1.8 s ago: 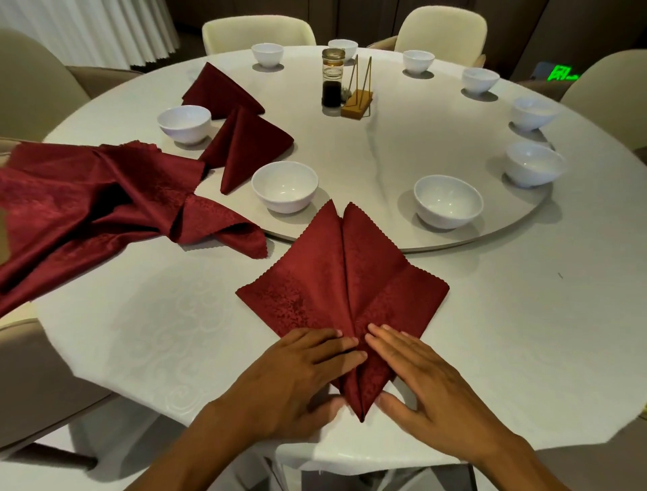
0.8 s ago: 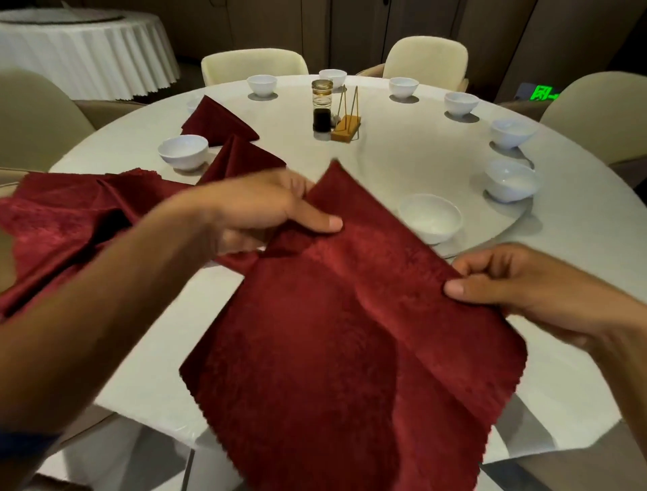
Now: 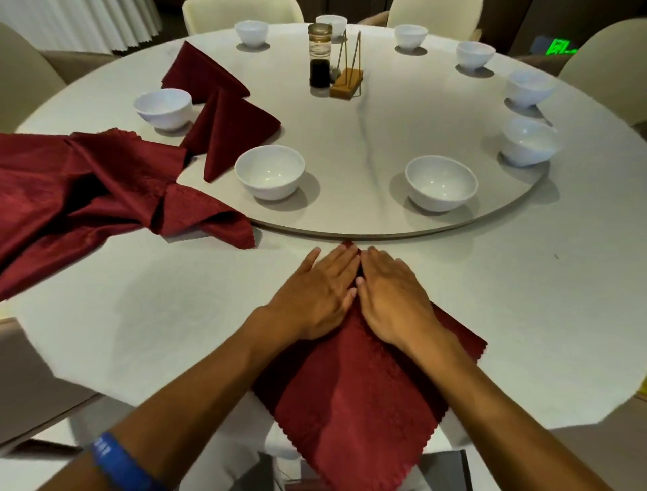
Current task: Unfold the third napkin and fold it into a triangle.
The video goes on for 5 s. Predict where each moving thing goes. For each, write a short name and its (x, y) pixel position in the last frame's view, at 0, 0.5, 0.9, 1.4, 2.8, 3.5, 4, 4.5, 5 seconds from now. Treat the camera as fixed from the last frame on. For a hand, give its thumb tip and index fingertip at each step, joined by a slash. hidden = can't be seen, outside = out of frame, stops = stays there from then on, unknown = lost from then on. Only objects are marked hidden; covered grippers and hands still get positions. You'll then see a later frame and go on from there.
dark red cloth napkin: (356, 380) (359, 372) (349, 363) (355, 336) (366, 321) (361, 319) (384, 316) (384, 334) (381, 311)
left hand: (353, 286)/(358, 250) (349, 284)/(351, 246) (292, 318)/(292, 280) (316, 266)/(324, 255) (271, 335)/(278, 319) (285, 328)/(279, 322) (364, 337)/(371, 293) (365, 342)/(375, 302) (361, 319)/(367, 277)
right hand: (361, 276)/(366, 247) (402, 296)/(409, 256) (384, 292)/(392, 259) (373, 255)/(377, 252) (373, 385)/(375, 345) (379, 386)/(373, 348) (374, 383)/(377, 349) (400, 273)/(411, 240) (383, 361)/(401, 309)

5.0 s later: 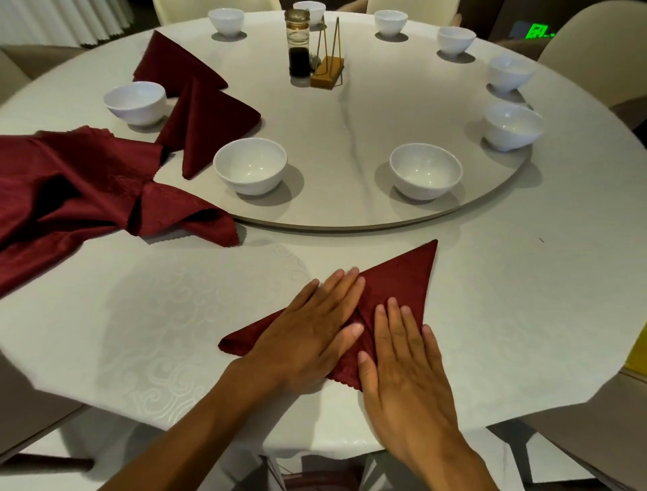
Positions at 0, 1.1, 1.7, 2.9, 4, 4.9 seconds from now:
dark red cloth napkin: (369, 304) (359, 311) (375, 323) (325, 297) (328, 281) (336, 306)
left hand: (350, 313)/(354, 270) (349, 282)/(351, 274) (378, 306)/(411, 252) (345, 310)/(340, 265) (364, 330)/(356, 300) (322, 328)/(325, 290)
right hand: (372, 354)/(389, 301) (364, 350)/(379, 308) (373, 351)/(391, 280) (325, 298)/(334, 255) (333, 303)/(329, 288) (367, 324)/(362, 278)

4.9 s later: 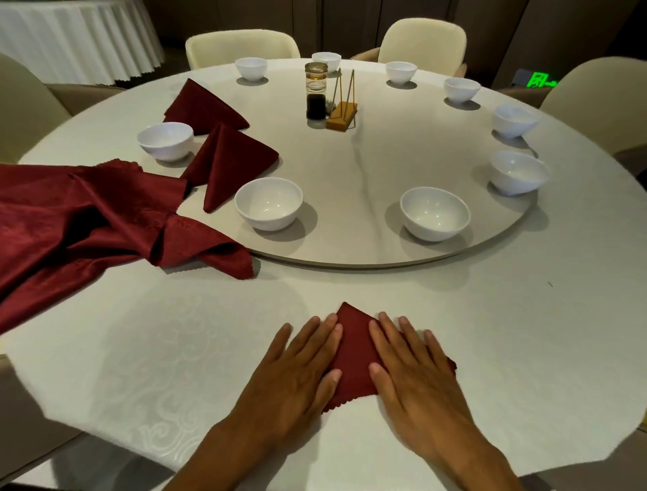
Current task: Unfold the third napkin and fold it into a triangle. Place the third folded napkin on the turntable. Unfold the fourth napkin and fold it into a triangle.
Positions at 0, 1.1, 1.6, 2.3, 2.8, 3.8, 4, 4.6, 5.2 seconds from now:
dark red cloth napkin: (354, 354) (344, 212) (348, 200) (238, 178) stops
dark red cloth napkin: (101, 225) (101, 225) (101, 225) (101, 225) (104, 232) (167, 318) (200, 332) (251, 353) (318, 371)
round marble turntable: (352, 159) (352, 159) (352, 159) (343, 149) (365, 149) (345, 153) stops
left hand: (334, 369)/(336, 328) (352, 229)/(347, 215) (334, 231)/(326, 214) (347, 278)/(336, 247) (216, 259)/(217, 246) (252, 359)/(265, 331) (293, 380)/(309, 345) (329, 453)/(365, 438) (239, 329)/(257, 284)
right hand: (378, 366)/(374, 318) (346, 185)/(361, 185) (360, 221)/(376, 208) (437, 282)/(445, 261) (343, 278)/(360, 242) (322, 276)/(337, 246) (330, 274)/(338, 244) (332, 292)/(333, 270) (465, 337)/(472, 341)

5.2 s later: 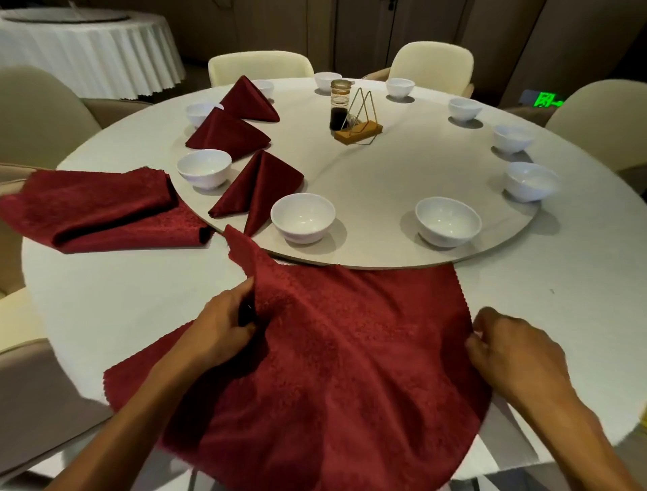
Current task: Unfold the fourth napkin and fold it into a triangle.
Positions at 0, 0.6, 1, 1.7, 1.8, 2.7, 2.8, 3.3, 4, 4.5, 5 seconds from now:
dark red cloth napkin: (329, 370) (327, 381) (361, 301) (370, 336) (372, 332) (364, 340) (364, 337) (361, 322) (355, 306) (375, 329) (359, 311)
left hand: (258, 322)/(277, 281) (256, 327)/(285, 292) (238, 219)/(260, 182) (313, 423)/(320, 387) (306, 436)/(310, 411) (325, 436)/(336, 386) (336, 434)/(347, 378) (343, 388)/(351, 354) (354, 389)/(386, 364) (387, 438)/(392, 385) (352, 391)/(372, 369)
right hand: (470, 336)/(478, 340) (373, 304)/(375, 287) (500, 190)/(496, 176) (421, 416)/(421, 393) (428, 475)/(427, 444) (452, 380)/(447, 367) (413, 349)/(409, 327) (397, 288)/(398, 272) (395, 282)/(392, 263) (437, 328)/(439, 296) (387, 283)/(397, 255)

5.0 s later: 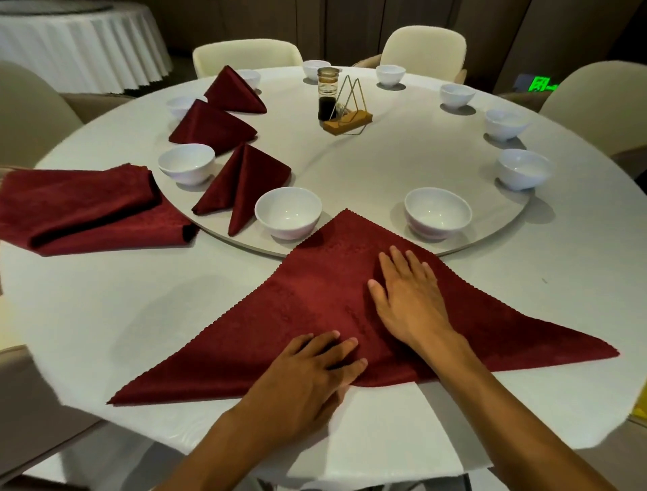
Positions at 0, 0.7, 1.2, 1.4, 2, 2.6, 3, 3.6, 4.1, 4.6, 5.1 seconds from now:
dark red cloth napkin: (344, 309) (338, 317) (342, 307) (350, 306) (363, 312) (360, 306) (351, 318) (346, 316) (385, 312) (399, 310) (390, 311)
left hand: (338, 390)/(359, 366) (283, 273)/(285, 271) (361, 379)/(356, 349) (356, 378)/(351, 342) (362, 384)/(360, 346) (366, 389)/(368, 341) (146, 395)/(131, 340) (163, 331)/(168, 322) (310, 230)/(303, 233) (326, 270)/(317, 239) (270, 296)/(271, 288)
right hand: (374, 278)/(384, 249) (359, 264)/(371, 238) (366, 270)/(375, 239) (372, 359)/(375, 313) (452, 384)/(452, 339) (382, 381)/(388, 333) (376, 384)/(385, 334) (324, 406)/(341, 361) (350, 401)/(355, 378) (370, 373)/(370, 369) (380, 368)/(377, 363)

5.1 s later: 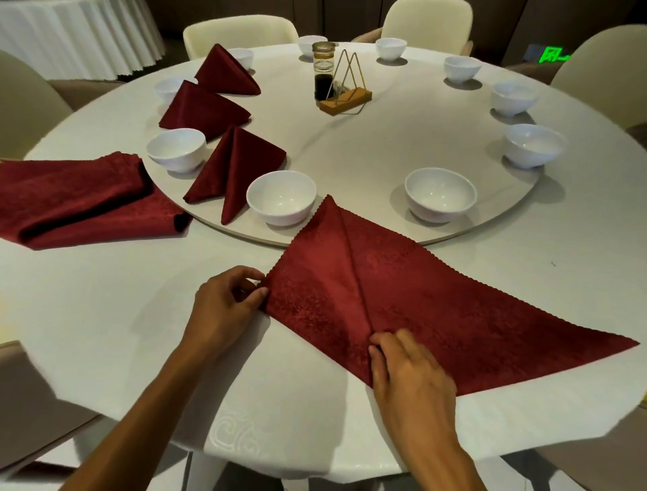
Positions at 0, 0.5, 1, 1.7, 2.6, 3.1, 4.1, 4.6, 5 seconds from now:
dark red cloth napkin: (389, 299) (386, 300) (385, 301) (389, 299) (387, 298) (384, 300) (353, 285) (342, 282) (347, 285)
left hand: (266, 285)/(266, 277) (359, 385)/(367, 351) (304, 367)/(303, 316) (265, 288)/(263, 266) (360, 369)/(339, 327) (387, 395)/(353, 330) (393, 403)/(380, 365) (370, 380)/(365, 352) (370, 381)/(362, 351)
right hand: (379, 358)/(376, 352) (382, 385)/(379, 377) (383, 377)/(378, 368) (384, 377)/(381, 369) (390, 388)/(385, 378) (605, 359)/(587, 332) (353, 215)/(351, 214) (368, 211)/(363, 201) (427, 305)/(421, 268)

